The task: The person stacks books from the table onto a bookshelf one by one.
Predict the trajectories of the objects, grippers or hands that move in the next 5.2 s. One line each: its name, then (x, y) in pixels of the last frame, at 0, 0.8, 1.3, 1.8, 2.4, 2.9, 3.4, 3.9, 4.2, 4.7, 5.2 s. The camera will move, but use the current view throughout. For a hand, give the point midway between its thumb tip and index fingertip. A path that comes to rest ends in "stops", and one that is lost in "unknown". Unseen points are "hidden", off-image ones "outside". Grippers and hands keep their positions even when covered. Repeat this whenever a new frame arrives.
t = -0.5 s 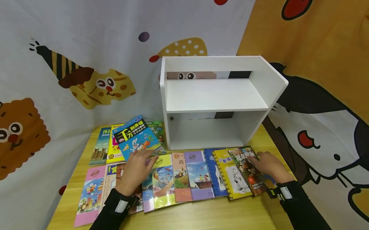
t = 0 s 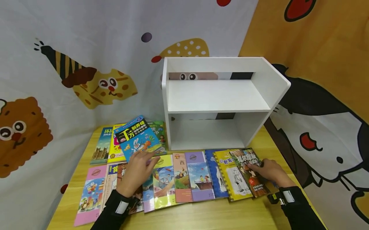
detective comic book with dark illustrated cover: (250, 172) (252, 172) (252, 171) (253, 169) (234, 157) (205, 159) (202, 158) (202, 133) (203, 136) (204, 142) (201, 140)
left hand: (160, 157) (161, 158) (161, 159) (162, 159) (181, 149) (193, 142) (191, 143) (179, 133) (179, 136) (181, 137) (176, 137)
right hand: (258, 168) (265, 162) (267, 158) (268, 155) (249, 141) (222, 143) (223, 143) (225, 145) (226, 146) (230, 143) (232, 140)

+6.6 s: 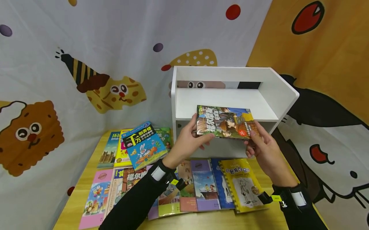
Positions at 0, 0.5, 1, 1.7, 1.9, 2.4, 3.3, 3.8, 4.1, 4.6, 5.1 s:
detective comic book with dark illustrated cover: (226, 122) (228, 121) (227, 114) (225, 104) stops
blue book with a cartoon rabbit: (144, 146) (144, 146) (144, 146) (144, 146) (144, 146) (144, 146) (144, 146) (145, 145) (145, 145) (146, 144) (139, 128)
left hand: (205, 122) (210, 129) (208, 122) (206, 113) (206, 112) (208, 116) (171, 152) (134, 142) (133, 142) (131, 135) (126, 122)
right hand: (256, 125) (255, 127) (254, 124) (248, 111) (248, 111) (251, 116) (224, 171) (226, 171) (225, 171) (223, 172) (220, 171)

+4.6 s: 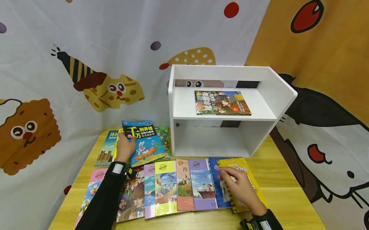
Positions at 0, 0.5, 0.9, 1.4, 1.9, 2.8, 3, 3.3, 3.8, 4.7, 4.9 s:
blue book with a cartoon rabbit: (144, 143) (135, 127) (142, 129) (175, 150) (186, 155) (202, 167) (206, 158) (205, 154) (212, 155) (214, 152) (215, 152)
left hand: (128, 134) (123, 121) (128, 127) (162, 141) (167, 137) (185, 146) (182, 144) (181, 144) (189, 149) (195, 152) (197, 155)
right hand: (221, 172) (218, 171) (207, 164) (196, 162) (211, 161) (231, 159) (242, 154) (236, 163) (244, 159) (239, 153) (239, 155)

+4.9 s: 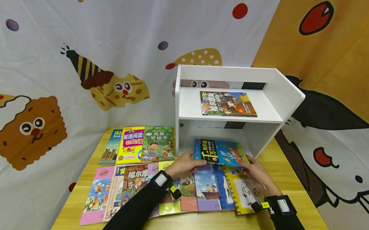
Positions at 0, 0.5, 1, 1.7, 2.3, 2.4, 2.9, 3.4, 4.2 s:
blue book with a cartoon rabbit: (220, 153) (220, 151) (218, 145) (213, 139) (213, 138) (211, 138) stops
left hand: (202, 156) (200, 156) (201, 153) (198, 150) (202, 150) (203, 154) (192, 172) stops
right hand: (244, 157) (242, 157) (241, 152) (239, 151) (239, 148) (239, 150) (232, 169) (249, 171) (254, 172)

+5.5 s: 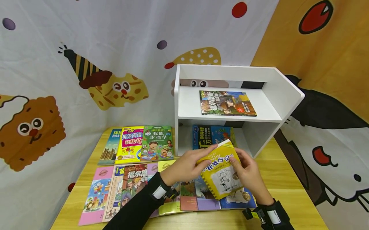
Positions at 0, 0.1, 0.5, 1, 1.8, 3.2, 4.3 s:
yellow diary book with a sketch on the cover: (220, 169) (221, 169) (218, 155) (220, 144) (233, 124) (230, 105) (228, 100)
left hand: (217, 154) (216, 154) (208, 143) (196, 133) (212, 125) (211, 120) (206, 114)
right hand: (232, 154) (232, 154) (245, 149) (244, 155) (266, 127) (260, 115) (261, 112)

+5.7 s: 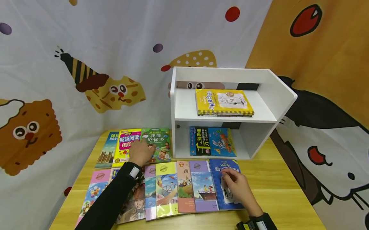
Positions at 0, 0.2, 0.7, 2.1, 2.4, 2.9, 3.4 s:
green book with cartoon children: (156, 144) (155, 145) (156, 143) (154, 136) (185, 148) (190, 152) (199, 164)
left hand: (150, 144) (148, 144) (149, 145) (151, 135) (176, 144) (181, 146) (182, 142)
right hand: (224, 174) (224, 174) (224, 173) (206, 163) (203, 158) (206, 157) (219, 160)

